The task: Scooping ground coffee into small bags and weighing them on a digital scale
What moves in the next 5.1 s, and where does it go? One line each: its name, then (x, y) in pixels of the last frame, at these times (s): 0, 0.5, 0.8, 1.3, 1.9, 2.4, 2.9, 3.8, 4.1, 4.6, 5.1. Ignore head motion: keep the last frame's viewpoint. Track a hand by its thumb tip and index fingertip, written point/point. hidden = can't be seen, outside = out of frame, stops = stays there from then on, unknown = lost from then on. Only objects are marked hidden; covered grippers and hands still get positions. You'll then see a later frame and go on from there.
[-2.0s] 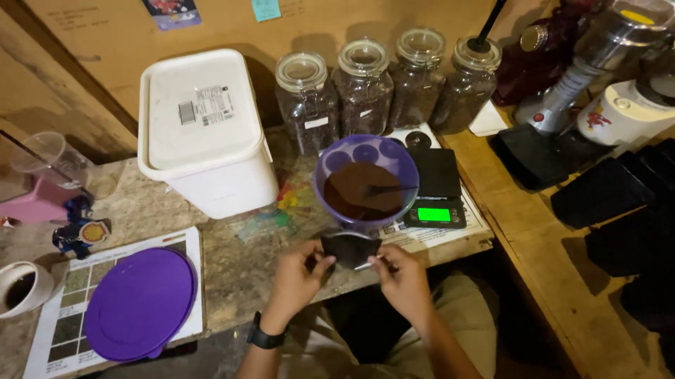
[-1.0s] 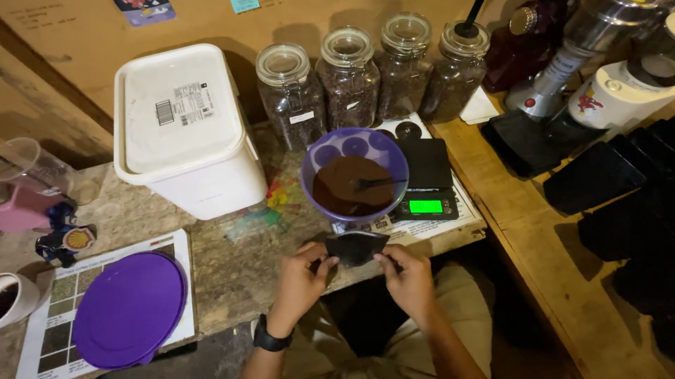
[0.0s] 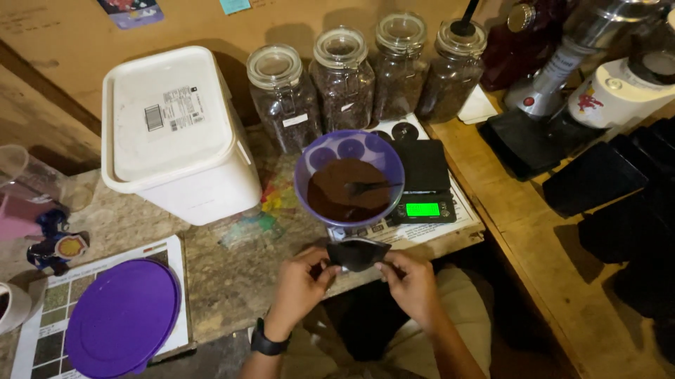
small black pouch: (358, 254) (359, 253) (363, 254) (469, 188) (436, 148) (436, 150) (437, 150) (443, 144) (389, 171) (341, 189) (303, 182)
left hand: (339, 265)/(332, 264) (340, 263)/(337, 264) (348, 264)/(343, 261) (339, 225)/(334, 209) (333, 221)/(332, 206) (334, 220)/(333, 206) (334, 220)/(333, 205) (337, 212)/(319, 188) (405, 211)/(344, 140) (359, 196)/(316, 153) (322, 186)/(286, 150)
right hand: (379, 263)/(381, 261) (378, 262)/(380, 264) (388, 262)/(386, 262) (469, 212)/(473, 219) (447, 169)/(451, 169) (453, 175)/(458, 161) (457, 172)/(460, 158) (452, 165)/(453, 174) (430, 193)/(423, 171) (359, 203)/(365, 199) (370, 184)/(377, 177)

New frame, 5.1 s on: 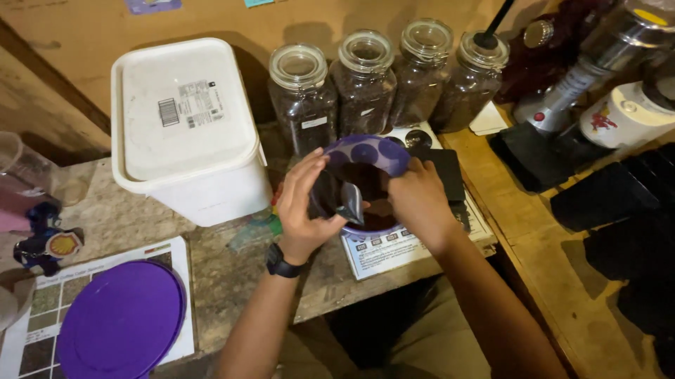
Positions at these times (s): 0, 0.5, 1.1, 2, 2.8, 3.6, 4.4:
small black pouch: (337, 197) (342, 197) (352, 199) (365, 200) (364, 196) (354, 191) (461, 148)
black spoon: hidden (397, 171) (387, 212) (390, 209) (420, 204) hidden (405, 191)
left hand: (357, 202)/(323, 163) (356, 201)/(326, 165) (359, 207)/(342, 170) (366, 212)/(360, 174) (368, 206)/(356, 168) (370, 204)/(333, 165) (384, 216)/(339, 167)
right hand: (389, 197)/(396, 190) (435, 193)/(415, 181) (433, 249)/(414, 226) (404, 221)/(387, 214) (458, 216)/(458, 209) (398, 205)/(385, 200) (498, 169)/(496, 194)

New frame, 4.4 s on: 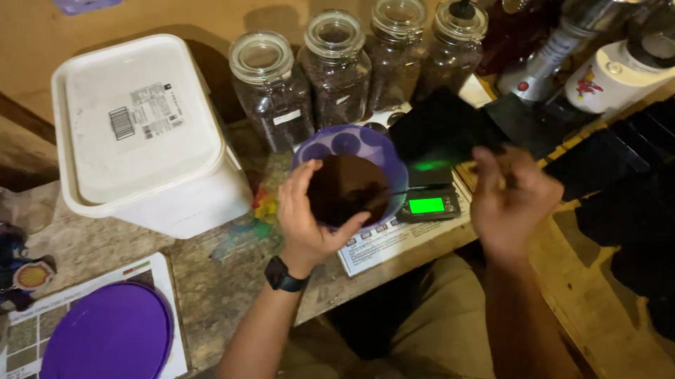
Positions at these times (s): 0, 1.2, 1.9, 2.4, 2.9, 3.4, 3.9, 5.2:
small black pouch: (443, 132) (438, 143) (436, 142) (450, 192) (373, 239) (372, 257) (363, 249) (403, 258)
purple bowl of ground coffee: (350, 177) (350, 177) (349, 179) (343, 163) stops
left hand: (367, 214)/(314, 165) (363, 204)/(315, 160) (385, 249)/(366, 182) (373, 227)/(348, 175) (385, 260)/(372, 220) (384, 250)/(384, 247) (382, 244)/(379, 244) (378, 244)/(361, 248)
right hand: (484, 151)/(483, 178) (440, 154)/(462, 149) (437, 154)/(451, 163) (459, 205)/(466, 217) (385, 251)/(399, 257) (395, 248)/(387, 239) (391, 240)/(387, 236) (425, 253)/(414, 249)

